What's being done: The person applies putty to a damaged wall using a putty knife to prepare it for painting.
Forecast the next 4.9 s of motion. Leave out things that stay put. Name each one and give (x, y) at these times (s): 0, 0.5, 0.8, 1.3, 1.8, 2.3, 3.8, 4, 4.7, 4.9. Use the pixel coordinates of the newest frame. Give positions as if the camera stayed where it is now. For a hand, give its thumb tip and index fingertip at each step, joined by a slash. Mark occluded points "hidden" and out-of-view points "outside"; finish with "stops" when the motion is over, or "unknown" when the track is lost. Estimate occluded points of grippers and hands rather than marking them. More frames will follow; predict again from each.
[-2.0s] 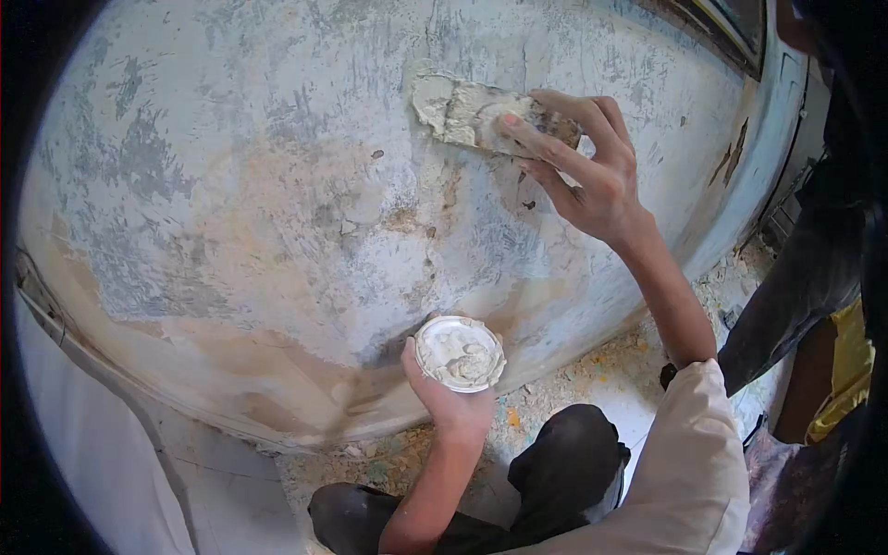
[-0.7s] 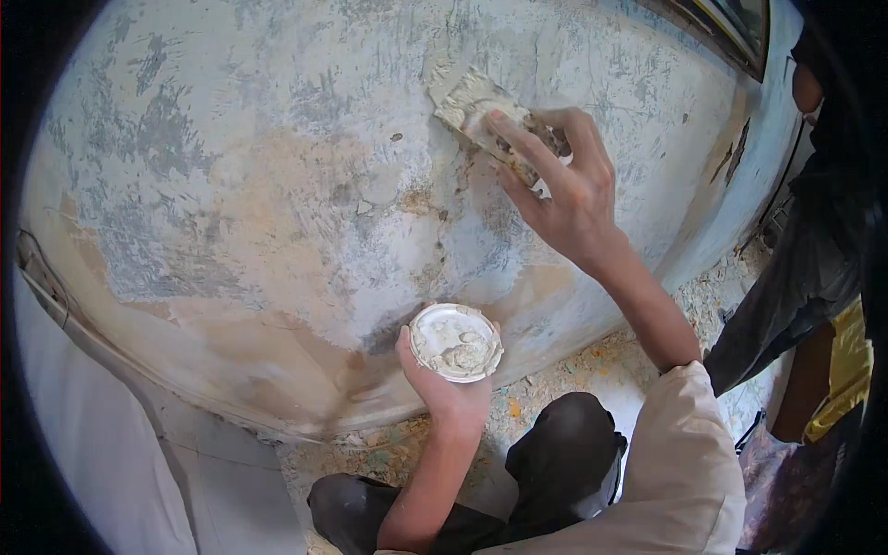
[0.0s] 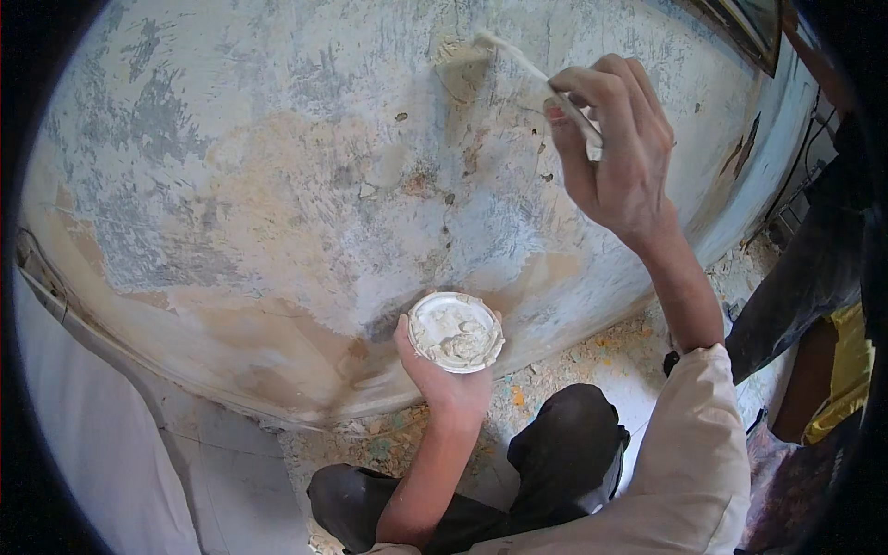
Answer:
flat metal putty knife: (544, 83) (513, 52) (486, 19) (494, 81) (488, 126) (470, 156) (532, 152) (486, 184) (536, 266) (511, 325)
round white putty dish: (455, 332) (455, 331) (453, 330) (457, 329) (457, 322) (467, 310) (469, 304) (468, 304) (477, 307) (468, 310)
left hand: (404, 317)/(437, 289) (401, 316)/(433, 286) (399, 319)/(433, 290) (402, 317)/(436, 287) (402, 310)/(437, 281) (412, 305)/(447, 272) (415, 301)/(446, 265) (409, 297)/(446, 260) (415, 300)/(454, 262) (405, 304)/(441, 261)
right hand: (550, 107)/(556, 85) (532, 68)/(526, 59) (507, 32)/outside (531, 106)/(506, 80) (521, 145)/(498, 121) (499, 186)/(477, 161) (535, 169)/(519, 135) (510, 210)/(489, 171) (545, 274)/(525, 252) (535, 325)/(501, 307)

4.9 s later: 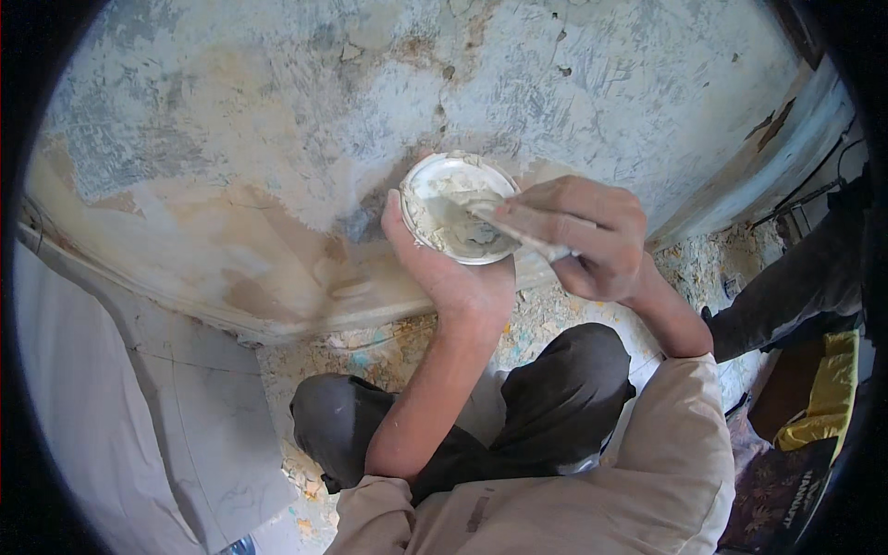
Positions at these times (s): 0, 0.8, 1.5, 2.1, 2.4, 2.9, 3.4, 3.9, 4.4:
flat metal putty knife: (511, 228) (558, 151) (617, 157) (580, 14) outside outside outside (529, 170) (520, 172)
round white putty dish: (461, 208) (470, 223) (479, 214) (467, 230) (474, 234) (471, 235) (470, 238) (466, 222) (474, 232)
left hand: (388, 194)/(435, 151) (406, 206)/(451, 169) (505, 216)/(477, 175) (414, 210)/(454, 183) (421, 211)/(459, 185) (417, 212)/(455, 188) (418, 216)/(455, 191) (400, 205)/(443, 166) (401, 214)/(453, 176)
right hand: (538, 234)/(501, 201) (576, 144)/(579, 132) (650, 166)/(621, 132) (585, 68)/(596, 15) (541, 21)/outside (561, 36)/outside (617, 49)/outside (566, 166)/(550, 161) (523, 157)/(529, 144)

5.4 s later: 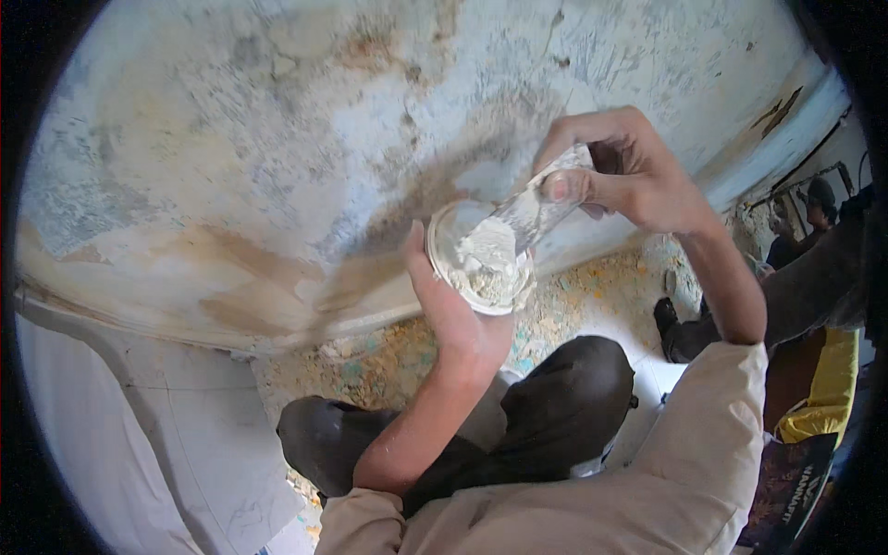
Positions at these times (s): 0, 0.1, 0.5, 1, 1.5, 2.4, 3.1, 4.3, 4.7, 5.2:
flat metal putty knife: (530, 211) (555, 190) outside outside outside hidden hidden outside outside outside
round white putty dish: (480, 258) (483, 256) (487, 262) (486, 261) (485, 260) (475, 265) (461, 270) (465, 268) stops
left hand: (414, 225)/(470, 199) (419, 226)/(474, 203) (424, 232)/(479, 207) (429, 233)/(478, 207) (429, 234)/(475, 207) (416, 237)/(467, 210) (397, 245)/(450, 213) (402, 242)/(457, 214) (399, 243)/(454, 214) (406, 241)/(459, 210)
right hand: (551, 200)/(540, 194) (582, 166)/(562, 173) (691, 68)/(679, 4) outside outside unknown

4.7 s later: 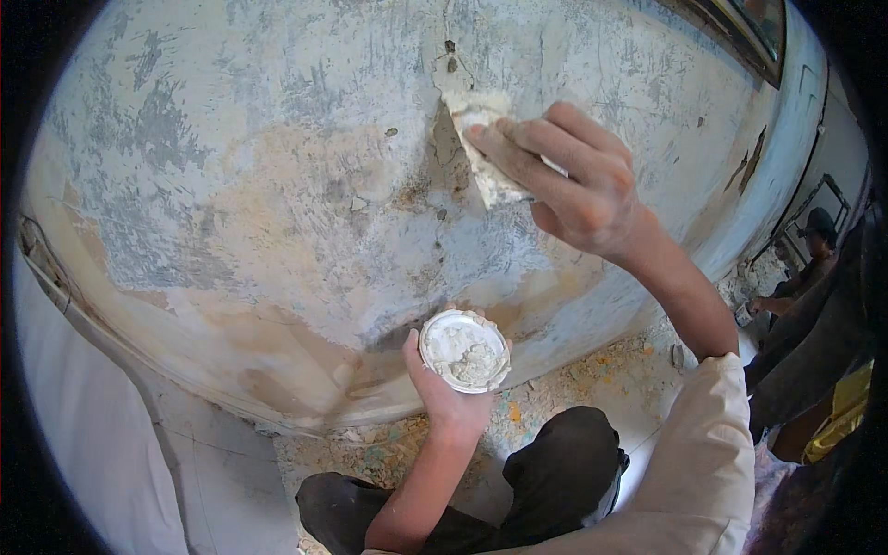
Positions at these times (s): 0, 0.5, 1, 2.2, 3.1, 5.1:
flat metal putty knife: (488, 147) (540, 91) (567, 72) (517, 316) (552, 253) (528, 78)
round white putty dish: (465, 351) (469, 347) (473, 347) (474, 348) (492, 305) (476, 338)
left hand: (414, 330)/(456, 308) (419, 328)/(460, 305) (425, 332)/(462, 303) (414, 331)/(458, 299) (429, 285)/(480, 252) (421, 318)/(469, 292)
right hand: (528, 167)/(487, 127) (557, 114)/(528, 76) (565, 88)/(564, 67) (522, 298)/(514, 302) (574, 231)/(561, 220) (545, 124)/(536, 81)

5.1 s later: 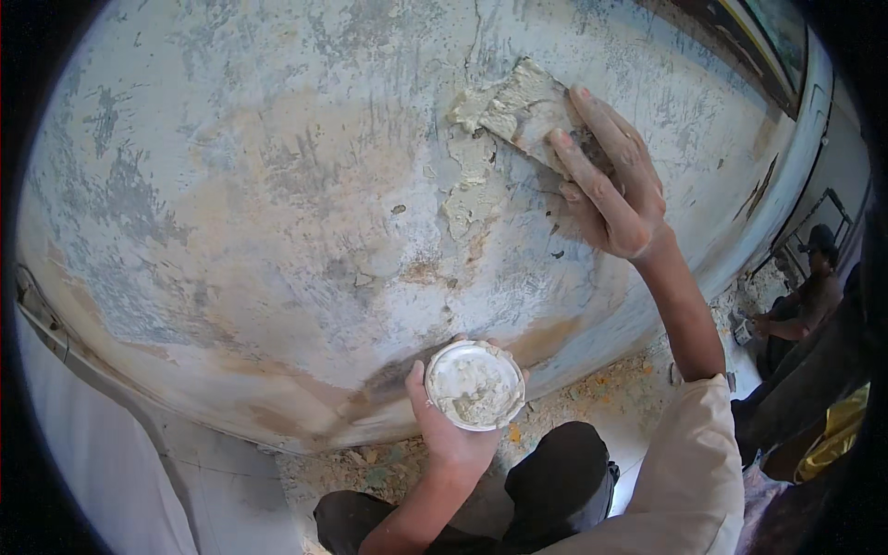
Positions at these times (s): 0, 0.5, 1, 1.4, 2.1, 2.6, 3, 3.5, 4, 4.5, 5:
flat metal putty knife: (544, 122) (594, 136) (504, 197) (549, 214) (484, 299) (537, 213) (533, 200) (628, 148) (538, 252) (509, 280) (529, 183)
right hand: (559, 174)/(555, 130) (588, 170)/(601, 127) (551, 240)/(511, 194) (573, 253)/(553, 219) (523, 315)/(486, 299) (544, 240)/(533, 232) (558, 229)/(546, 218) (622, 163)/(629, 131) (565, 264)/(552, 241) (549, 295)/(510, 275) (566, 218)/(538, 186)

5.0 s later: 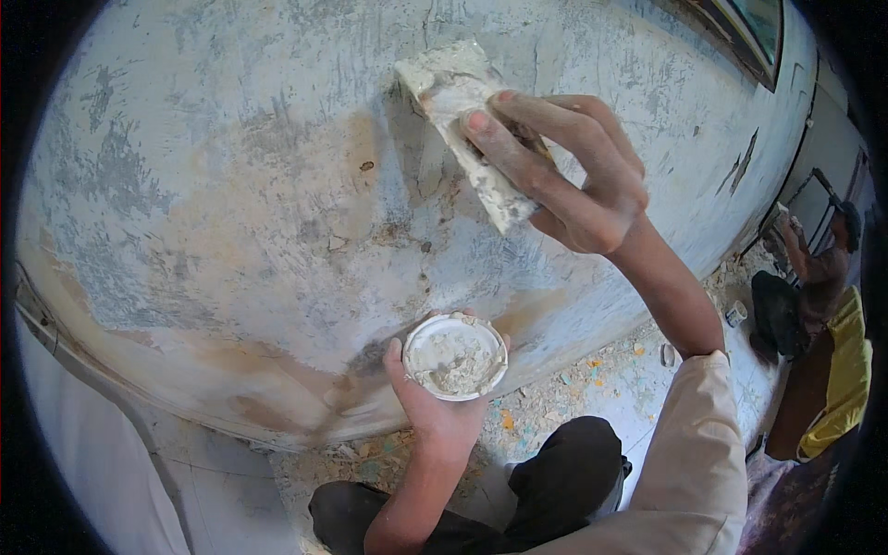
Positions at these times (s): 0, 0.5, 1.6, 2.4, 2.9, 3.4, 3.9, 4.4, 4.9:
flat metal putty knife: (475, 130) (499, 104) (511, 161) (563, 54) (574, 62) (516, 129) (463, 166) (444, 179) (486, 47)
right hand: (519, 167)/(477, 125) (540, 136)/(509, 101) (547, 178)/(523, 144) (570, 91)/(556, 52) (571, 82)/(559, 56) (539, 155)/(518, 117) (498, 179)/(490, 160) (481, 202)/(475, 182) (490, 59)/(465, 37)

